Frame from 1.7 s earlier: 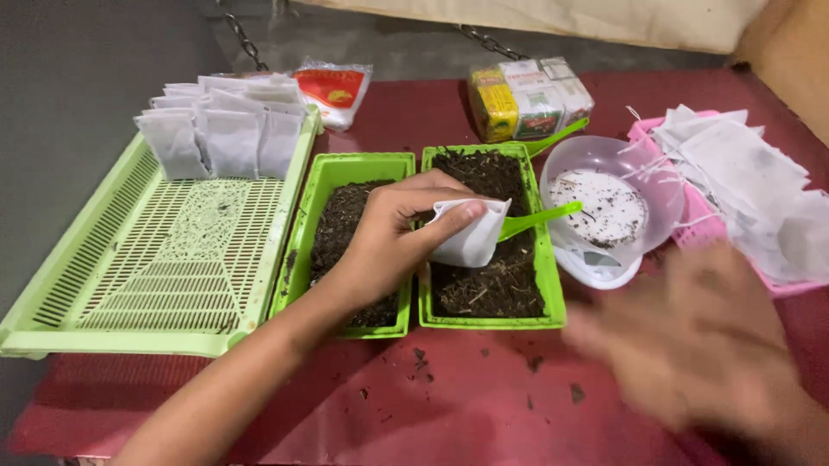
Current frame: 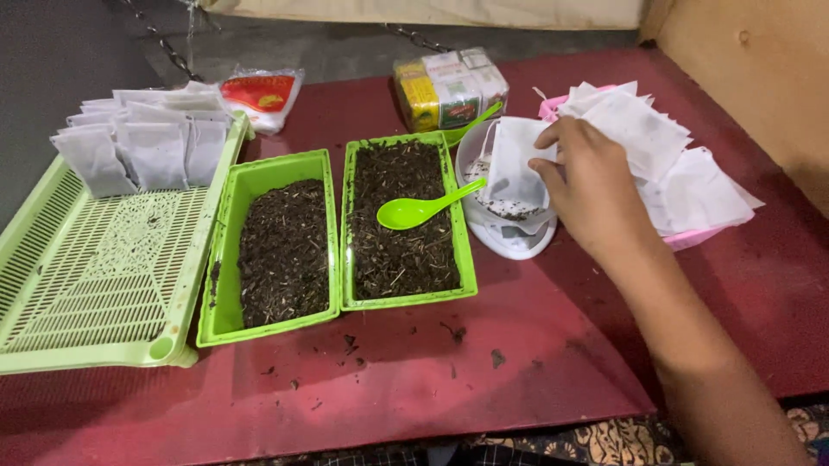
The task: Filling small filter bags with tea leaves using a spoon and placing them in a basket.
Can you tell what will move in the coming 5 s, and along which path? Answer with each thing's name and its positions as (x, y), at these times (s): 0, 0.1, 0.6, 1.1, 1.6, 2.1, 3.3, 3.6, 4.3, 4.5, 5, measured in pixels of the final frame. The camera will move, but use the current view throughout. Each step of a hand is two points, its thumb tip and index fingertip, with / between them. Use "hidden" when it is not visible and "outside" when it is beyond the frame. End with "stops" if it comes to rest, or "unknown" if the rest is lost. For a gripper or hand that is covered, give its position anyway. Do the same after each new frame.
white filter bag filled with tea: (521, 160) (520, 156) (526, 155) (543, 147) (502, 167) (511, 159) (516, 167) (511, 163) (499, 167) (498, 159) (499, 151)
left hand: outside (452, 392)/(458, 394) (521, 173)/(520, 158) (536, 190)/(515, 189) (519, 235)/(506, 185) (516, 225)/(511, 163) (481, 242)/(508, 178) (501, 223)/(498, 178) (505, 169)/(508, 148) (502, 170)/(497, 131) (502, 173)/(493, 124)
right hand: (538, 165)/(541, 144) (534, 153)/(535, 141) (544, 179)/(546, 168) (542, 190)/(543, 185) (540, 188)/(534, 191) (543, 175)/(536, 173) (571, 147)/(560, 137) (543, 154)/(538, 151) (523, 186)/(523, 170) (521, 185)/(522, 165) (512, 195)/(508, 171)

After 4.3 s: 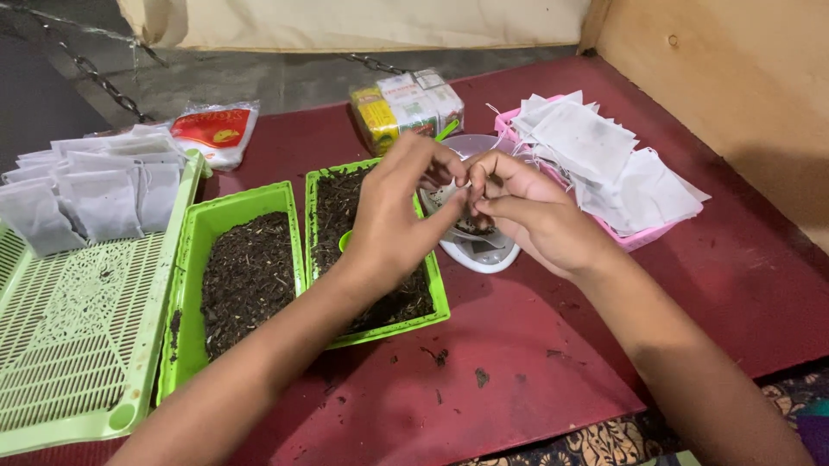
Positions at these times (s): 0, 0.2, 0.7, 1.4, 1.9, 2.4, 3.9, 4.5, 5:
white filter bag filled with tea: (456, 192) (454, 184) (455, 176) (454, 177) (454, 175) (457, 172) (457, 189) (463, 191) (465, 191)
left hand: (461, 193)/(461, 174) (459, 195)/(449, 158) (460, 197)/(445, 151) (453, 204)/(448, 155) (444, 203)/(444, 165) (444, 204)/(446, 179) (465, 193)/(465, 181) (463, 197)/(467, 192) (447, 194)/(449, 198)
right hand: (482, 207)/(480, 192) (479, 207)/(477, 188) (472, 217)/(465, 194) (470, 220)/(461, 197) (466, 220)/(455, 196) (467, 222)/(457, 200) (479, 185)/(469, 182) (484, 191)/(473, 192) (494, 170)/(484, 146)

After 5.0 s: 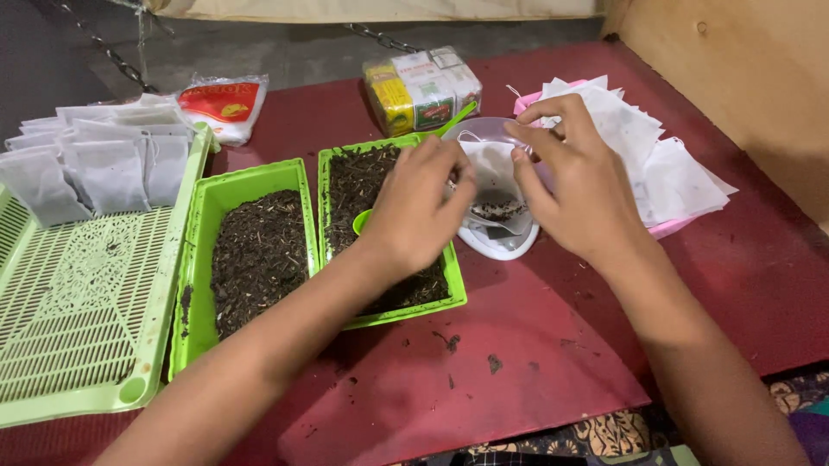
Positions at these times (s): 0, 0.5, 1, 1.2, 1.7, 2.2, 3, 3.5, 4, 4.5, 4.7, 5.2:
green plastic spoon: (363, 223) (363, 223) (354, 227) (348, 229) (409, 126) hidden hidden hidden hidden (397, 203) (394, 202) hidden
left hand: (469, 175)/(470, 180) (461, 205)/(453, 188) (431, 182)/(439, 157) (421, 184)/(429, 164) (414, 133)/(400, 119) (384, 134)/(408, 114) (378, 169)/(393, 158) (365, 140)/(370, 132) (391, 170)/(393, 165) (399, 158)/(394, 152) (397, 159)/(391, 141) (405, 179)/(402, 137)
right hand: (520, 152)/(510, 126) (527, 153)/(531, 123) (544, 149)/(545, 121) (528, 152)/(536, 120) (524, 154)/(527, 121) (513, 165)/(520, 138) (510, 173)/(516, 151) (506, 176)/(512, 150) (504, 177)/(510, 150) (502, 180)/(511, 152) (501, 182)/(506, 156) (516, 167)/(516, 166)

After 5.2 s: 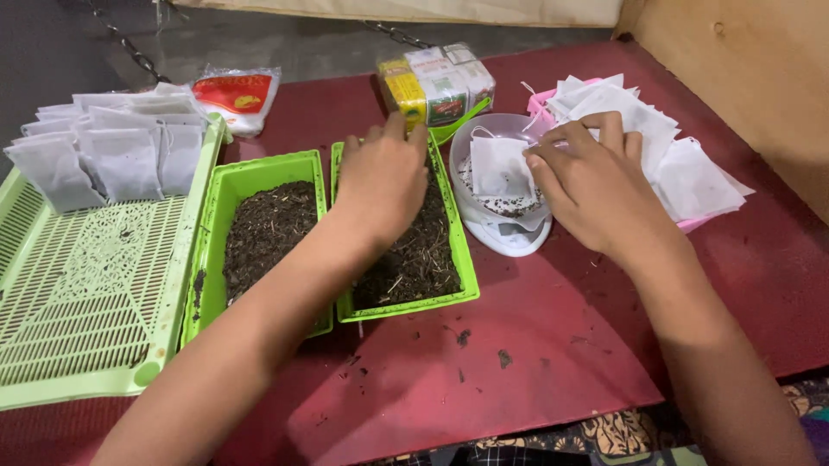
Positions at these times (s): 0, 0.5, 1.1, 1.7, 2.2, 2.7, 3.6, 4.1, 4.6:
white filter bag filled with tea: (500, 167) (501, 161) (512, 147) (450, 119) (205, 175) (131, 186) (158, 170) (156, 180) (156, 180)
left hand: (419, 171)/(417, 129) (496, 226)/(487, 186) (485, 205)/(485, 159) (420, 127)/(407, 59) (166, 168)/(156, 157) (94, 179)/(88, 161) (144, 188)/(118, 127) (346, 182)/(357, 131) (595, 140)/(597, 108)
right hand: (531, 160)/(531, 160) (515, 172)/(524, 187) (537, 157)/(532, 150) (529, 178)/(510, 152) unknown

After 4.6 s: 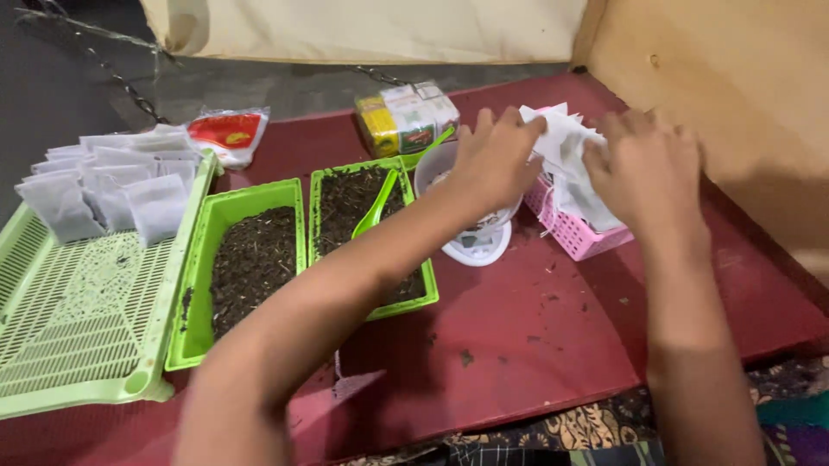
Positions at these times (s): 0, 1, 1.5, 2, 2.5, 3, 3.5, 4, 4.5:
empty white drawstring filter bag: (578, 146) (516, 174) (400, 225) (405, 217) (392, 238) (374, 244) (373, 251) (390, 238) (387, 228)
left hand: (538, 162)/(538, 134) (453, 184)/(459, 178) unknown
right hand: (589, 145)/(598, 131) (514, 171)/(532, 115) (398, 220)/(399, 170) (421, 205)/(427, 192) (408, 224)/(415, 208) (392, 247)/(377, 238) (389, 253)/(372, 234) (395, 240)/(384, 231) (398, 240)/(388, 227)

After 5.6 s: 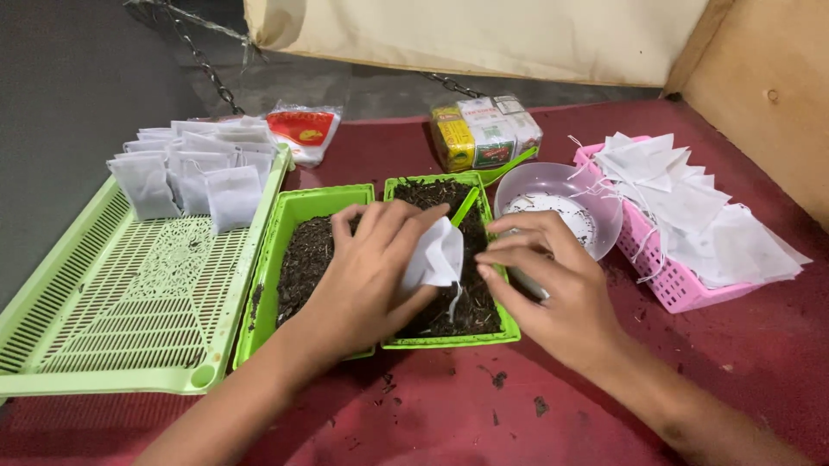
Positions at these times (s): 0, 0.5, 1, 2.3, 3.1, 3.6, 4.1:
green plastic spoon: (462, 210) (452, 221) (461, 234) (473, 239) stops
empty white drawstring filter bag: (434, 254) (420, 252) (414, 248) (408, 249) stops
left hand: (437, 288)/(446, 212) (388, 250)/(434, 195) (424, 283)/(413, 200) (410, 284)/(414, 205) (414, 285)/(412, 206) (408, 278)/(414, 201) (408, 283)/(419, 207)
right hand: (485, 266)/(479, 257) (483, 221)/(452, 188) (498, 230)/(487, 220) (531, 448)/(560, 465) (587, 456)/(627, 437) (505, 234)/(529, 228) (501, 239)/(501, 236)

